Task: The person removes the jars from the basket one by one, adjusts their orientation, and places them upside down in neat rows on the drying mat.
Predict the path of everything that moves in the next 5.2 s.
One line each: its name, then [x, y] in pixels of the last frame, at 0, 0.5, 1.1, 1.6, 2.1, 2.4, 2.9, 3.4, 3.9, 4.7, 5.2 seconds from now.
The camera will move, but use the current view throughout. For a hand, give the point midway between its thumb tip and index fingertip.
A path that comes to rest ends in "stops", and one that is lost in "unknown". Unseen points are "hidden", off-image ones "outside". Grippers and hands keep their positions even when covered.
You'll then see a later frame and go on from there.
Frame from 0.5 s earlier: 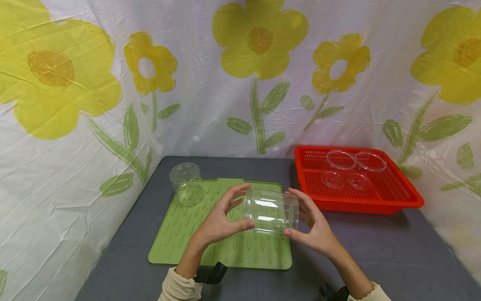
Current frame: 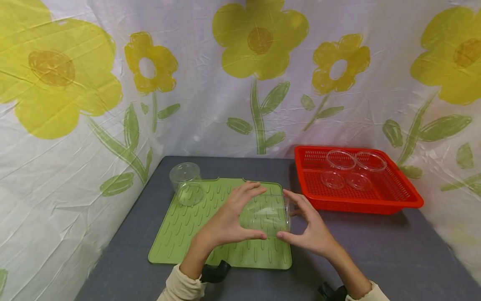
clear plastic jar: [267, 215] [267, 216] [268, 216] [267, 213] [265, 206] [265, 207] [265, 209] [262, 207] [266, 203] [250, 188] [234, 185]
left hand: [262, 212] [268, 219] [267, 218] [264, 214] [256, 206] [256, 207] [255, 208] [243, 205] [210, 210] [198, 229] [198, 230]
right hand: [275, 211] [272, 213] [271, 212] [274, 209] [278, 206] [276, 205] [270, 204] [265, 201] [269, 195] [250, 179] [235, 175]

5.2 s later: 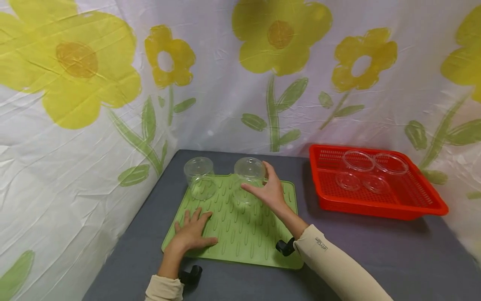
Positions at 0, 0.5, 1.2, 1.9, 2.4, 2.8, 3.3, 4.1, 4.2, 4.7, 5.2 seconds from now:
clear plastic jar: [247, 181] [239, 179] stops
right hand: [249, 172] [239, 170] [235, 172] [236, 172] [241, 172] [248, 172] [262, 174] [309, 169] [316, 168] [348, 165] [364, 165]

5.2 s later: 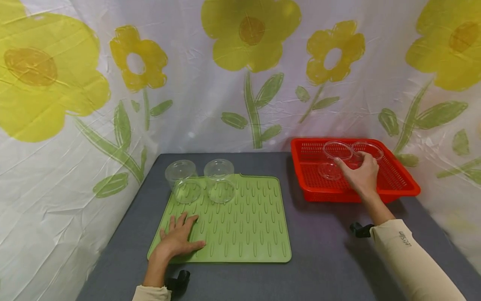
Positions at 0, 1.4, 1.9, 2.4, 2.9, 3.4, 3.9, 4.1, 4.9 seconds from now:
clear plastic jar: [334, 161] [334, 161] [334, 161] [333, 161] [333, 158] [332, 148] [334, 152] [335, 153] [331, 155]
right hand: [343, 155] [337, 149] [336, 153] [336, 153] [335, 147] [334, 138] [337, 142] [337, 142] [333, 144]

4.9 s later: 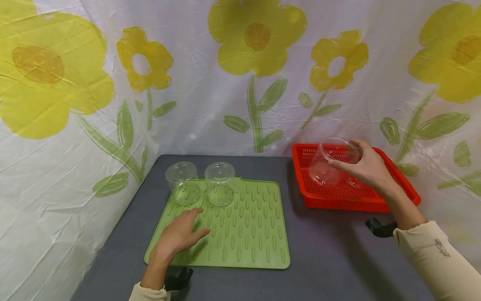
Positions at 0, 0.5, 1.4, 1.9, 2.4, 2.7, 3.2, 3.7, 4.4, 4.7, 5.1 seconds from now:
clear plastic jar: [333, 161] [317, 170] [288, 198] [282, 203] [274, 200] [269, 194] [267, 190] [268, 192] [268, 195] stops
left hand: [202, 219] [223, 201] [273, 198] [275, 200] [266, 196] [261, 191] [257, 186] [258, 188] [264, 186] [268, 190] [264, 189]
right hand: [335, 151] [319, 158] [287, 190] [280, 196] [276, 192] [277, 193] [270, 191] [269, 193] [267, 198] stops

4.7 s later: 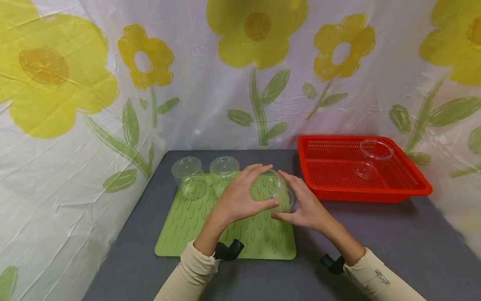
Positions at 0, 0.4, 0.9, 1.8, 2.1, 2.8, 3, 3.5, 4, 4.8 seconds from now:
left hand: [271, 183] [267, 183] [254, 177] [252, 181] [252, 181] [264, 187] [269, 190] [271, 193] [271, 193] [268, 185]
right hand: [270, 193] [272, 194] [286, 180] [283, 179] [284, 178] [283, 181] [282, 182] [281, 184] [282, 183] [282, 178]

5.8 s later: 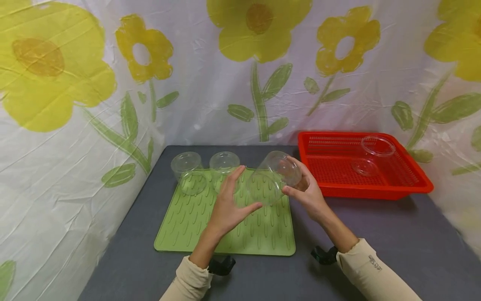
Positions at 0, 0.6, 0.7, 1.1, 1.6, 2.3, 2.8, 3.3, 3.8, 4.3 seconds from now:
clear plastic jar: [274, 177] [271, 175] [271, 175] [270, 175] [265, 174] stops
left hand: [249, 185] [216, 195] [215, 198] [212, 208] [212, 211] unknown
right hand: [279, 171] [276, 170] [276, 170] [273, 167] [267, 167] [263, 167] [262, 168] [262, 168] [264, 168] [274, 160]

